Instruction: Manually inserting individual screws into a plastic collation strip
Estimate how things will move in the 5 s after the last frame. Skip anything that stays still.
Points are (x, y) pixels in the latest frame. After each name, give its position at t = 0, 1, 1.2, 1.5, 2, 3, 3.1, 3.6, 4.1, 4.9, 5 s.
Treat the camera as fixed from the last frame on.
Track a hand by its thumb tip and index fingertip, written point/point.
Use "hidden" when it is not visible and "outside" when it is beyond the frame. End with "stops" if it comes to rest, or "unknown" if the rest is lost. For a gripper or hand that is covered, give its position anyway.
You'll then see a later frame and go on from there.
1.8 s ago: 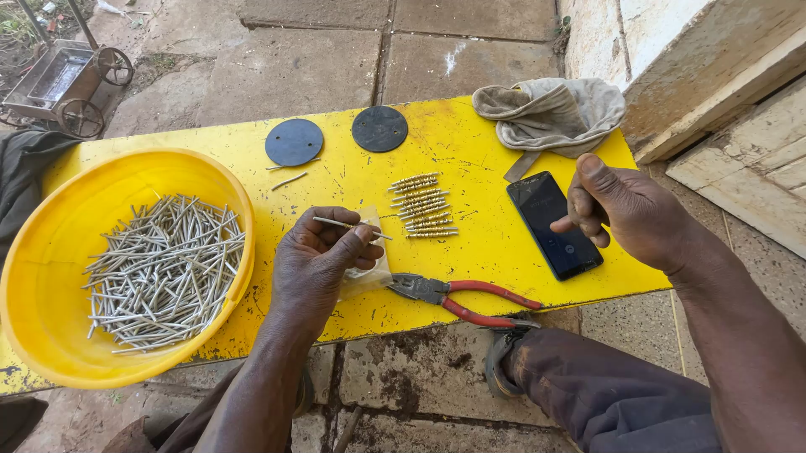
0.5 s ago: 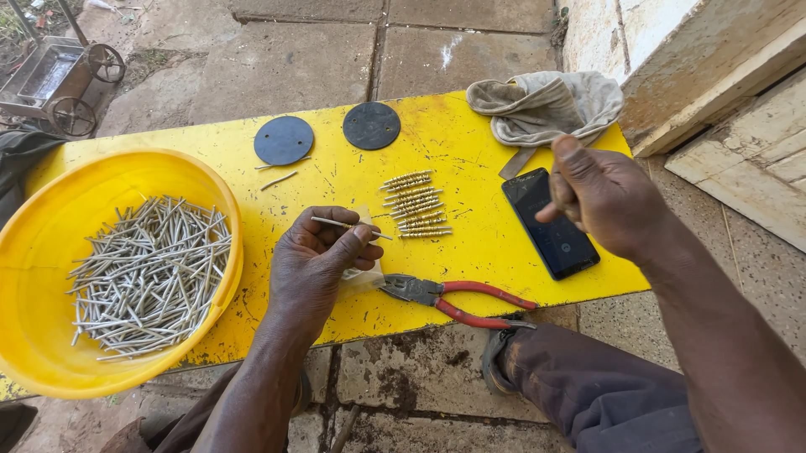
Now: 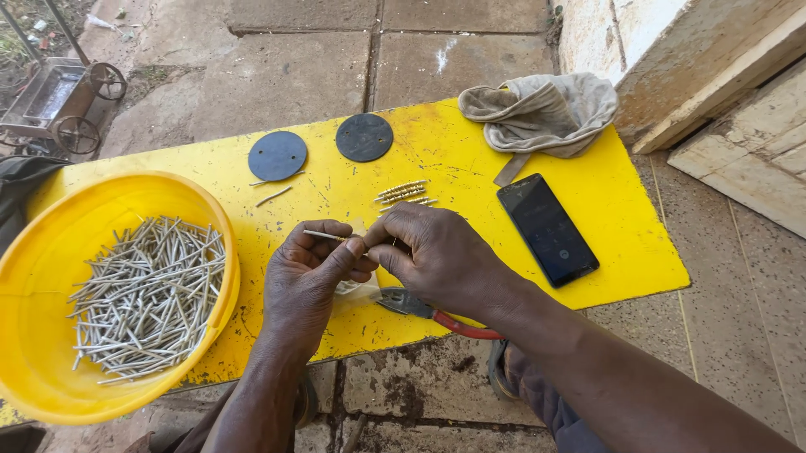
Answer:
thin metal pin with gold beads: (343, 239) (359, 226) (356, 230) (354, 233) (353, 238) (379, 234) (380, 237) (380, 237) (375, 236) (367, 238) (367, 238)
left hand: (358, 243)/(348, 233) (358, 266)/(359, 249) (360, 263)/(363, 253) (360, 258)/(362, 253) (364, 260)/(361, 258) (354, 247)/(355, 247) (348, 241)/(351, 238) (345, 236)/(348, 227) (344, 237)/(343, 228) (345, 243)/(352, 232) (341, 244)/(351, 228)
right hand: (370, 244)/(362, 242) (390, 227)/(380, 224) (388, 230)/(378, 228) (386, 233)/(377, 234) (385, 237)/(377, 237) (408, 231)/(398, 229) (411, 232)/(400, 231) (415, 233)/(403, 233) (408, 237)/(397, 237) (398, 245)/(397, 242) (400, 244)/(398, 242)

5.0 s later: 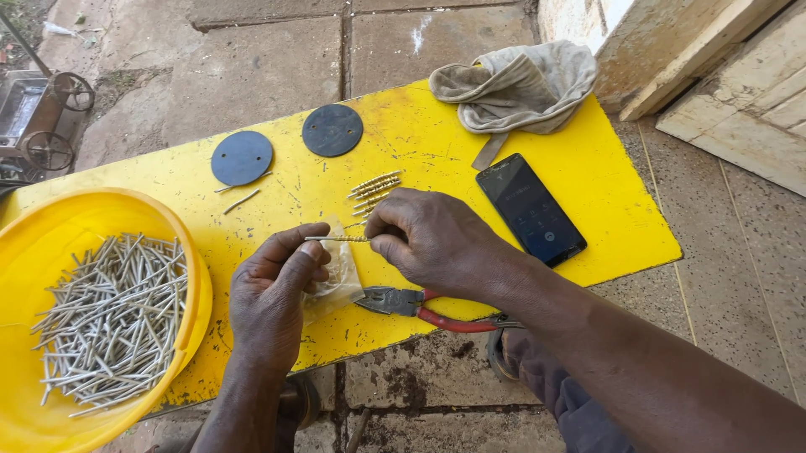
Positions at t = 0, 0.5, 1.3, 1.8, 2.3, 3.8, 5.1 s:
thin metal pin with gold beads: (341, 239) (350, 235) (356, 238) (362, 244) (368, 245) (365, 248) (361, 245)
left hand: (315, 248)/(324, 230) (331, 266)/(326, 242) (327, 258)/(328, 243) (325, 258)/(328, 248) (326, 250)/(332, 245) (339, 257)/(336, 245) (341, 264)/(344, 257)
right hand: (376, 242)/(374, 240) (380, 230)/(372, 232) (391, 231)/(382, 233) (395, 236)/(388, 240) (399, 238)/(396, 243) (396, 242)/(387, 247) (396, 239)/(385, 241)

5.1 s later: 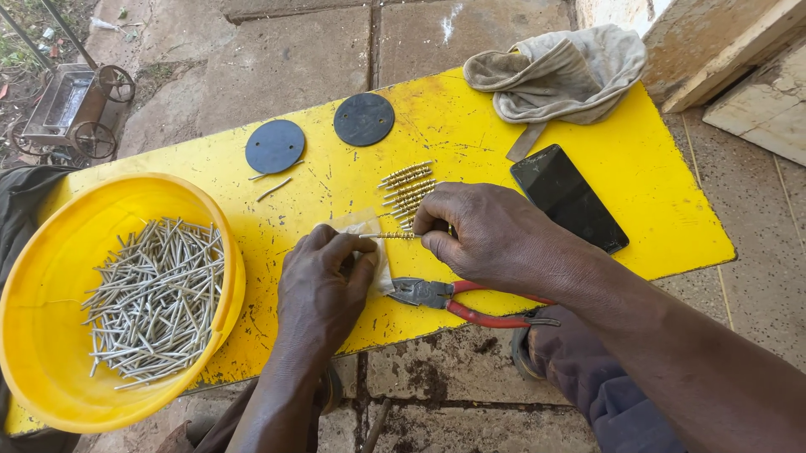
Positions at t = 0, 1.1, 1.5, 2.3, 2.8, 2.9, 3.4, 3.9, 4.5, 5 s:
thin metal pin with gold beads: (392, 235) (392, 235) (389, 237) (371, 234) (371, 235) (373, 231) (366, 233) (365, 229) (361, 234) (356, 231)
left hand: (370, 253)/(373, 247) (360, 243)/(364, 229) (358, 239)/(365, 227) (339, 228)/(353, 228) (342, 232)/(352, 228) (341, 232)/(352, 228) (334, 225)/(351, 229) (328, 223)/(354, 224) (320, 223)/(350, 228) (315, 224)/(345, 224)
right hand: (427, 229)/(416, 231) (425, 234)/(414, 236) (419, 232)/(408, 235) (400, 233)/(394, 245) (398, 234)/(395, 244) (399, 230)/(396, 238) (395, 244)/(392, 239) (397, 240)/(396, 237) (390, 249)/(392, 246) (383, 225)/(376, 240)

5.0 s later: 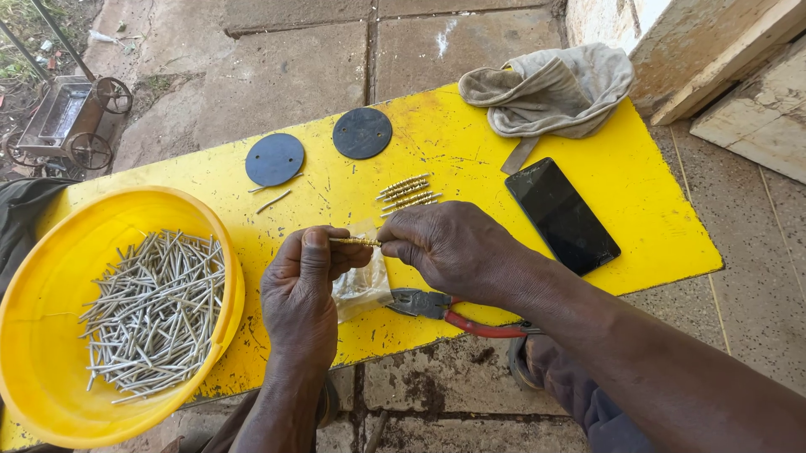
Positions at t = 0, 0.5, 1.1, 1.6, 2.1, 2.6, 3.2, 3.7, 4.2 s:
thin metal pin with gold beads: (356, 242) (357, 237) (351, 247) (353, 237) (371, 223) (371, 221) (371, 230) (384, 225) (381, 233)
left hand: (316, 235)/(345, 235) (321, 232)/(345, 231) (309, 234)/(344, 240) (296, 233)/(338, 216) (376, 272)/(374, 264) (379, 270)/(377, 262) (380, 269)/(383, 263) (342, 240)/(352, 243) (347, 243)/(356, 240)
right hand: (383, 236)/(376, 251) (381, 249)/(377, 245) (376, 262)/(377, 254) (388, 250)/(382, 243) (397, 218)/(385, 225) (399, 216)/(389, 220) (401, 219)/(389, 223) (413, 216)/(397, 218) (410, 223)/(398, 228)

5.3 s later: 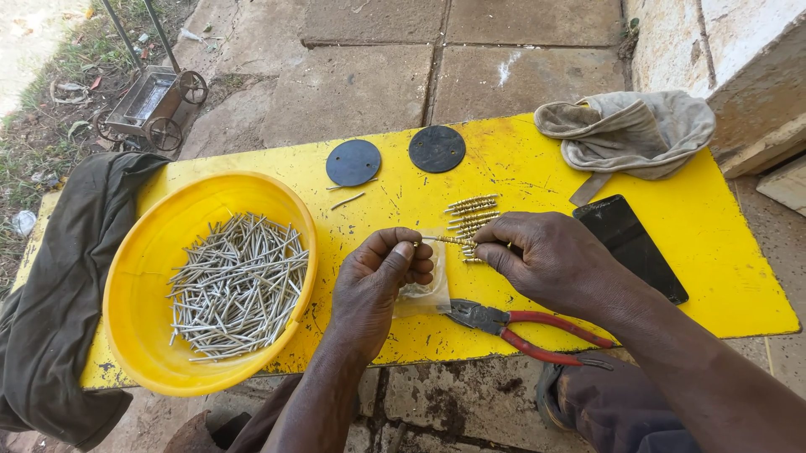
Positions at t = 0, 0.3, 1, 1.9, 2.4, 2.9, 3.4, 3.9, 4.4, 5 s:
thin metal pin with gold beads: (448, 239) (450, 241) (442, 251) (430, 250) (435, 253) (440, 241) (442, 243) (448, 248) stops
left hand: (409, 248)/(419, 238) (406, 246)/(419, 237) (412, 250)/(425, 242) (393, 241)/(406, 240) (406, 240)/(413, 233) (429, 273)/(412, 257) (407, 264)/(415, 258) (422, 267)/(423, 262) (424, 267)/(430, 262) (418, 253)/(426, 251)
right hand: (482, 238)/(469, 244) (483, 240)/(470, 245) (478, 247)/(464, 251) (460, 253)/(450, 256) (460, 254)/(454, 255) (468, 247)/(457, 244) (471, 249)/(462, 247) (477, 251)/(468, 252) stops

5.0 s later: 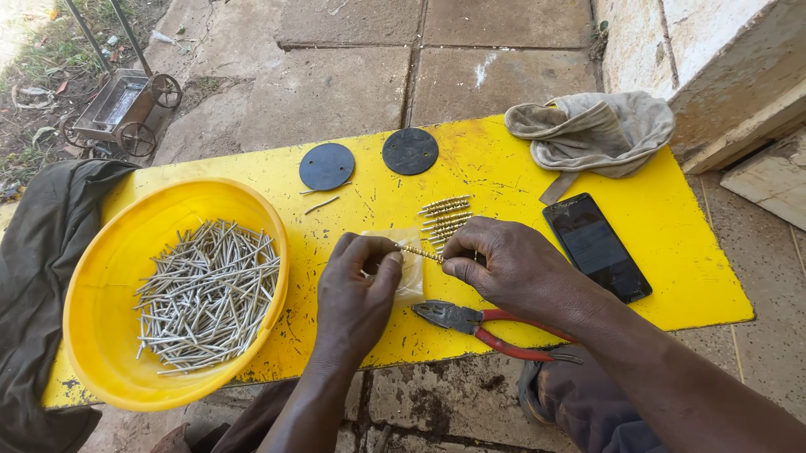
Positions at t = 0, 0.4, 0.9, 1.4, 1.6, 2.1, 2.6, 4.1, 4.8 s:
left hand: (390, 256)/(399, 253) (389, 246)/(393, 242) (396, 254)/(398, 252) (399, 258)/(402, 256) (400, 261)/(403, 257) (397, 258)/(403, 246) (394, 255)/(395, 231) (390, 266)/(401, 261) (393, 249)/(396, 248)
right hand: (448, 255)/(440, 258) (453, 248)/(445, 253) (459, 248)/(449, 252) (459, 249)/(448, 252) (457, 252)/(446, 254) (450, 251)/(440, 249) (452, 252)/(442, 249) (461, 257)/(453, 259) (467, 251)/(462, 257)

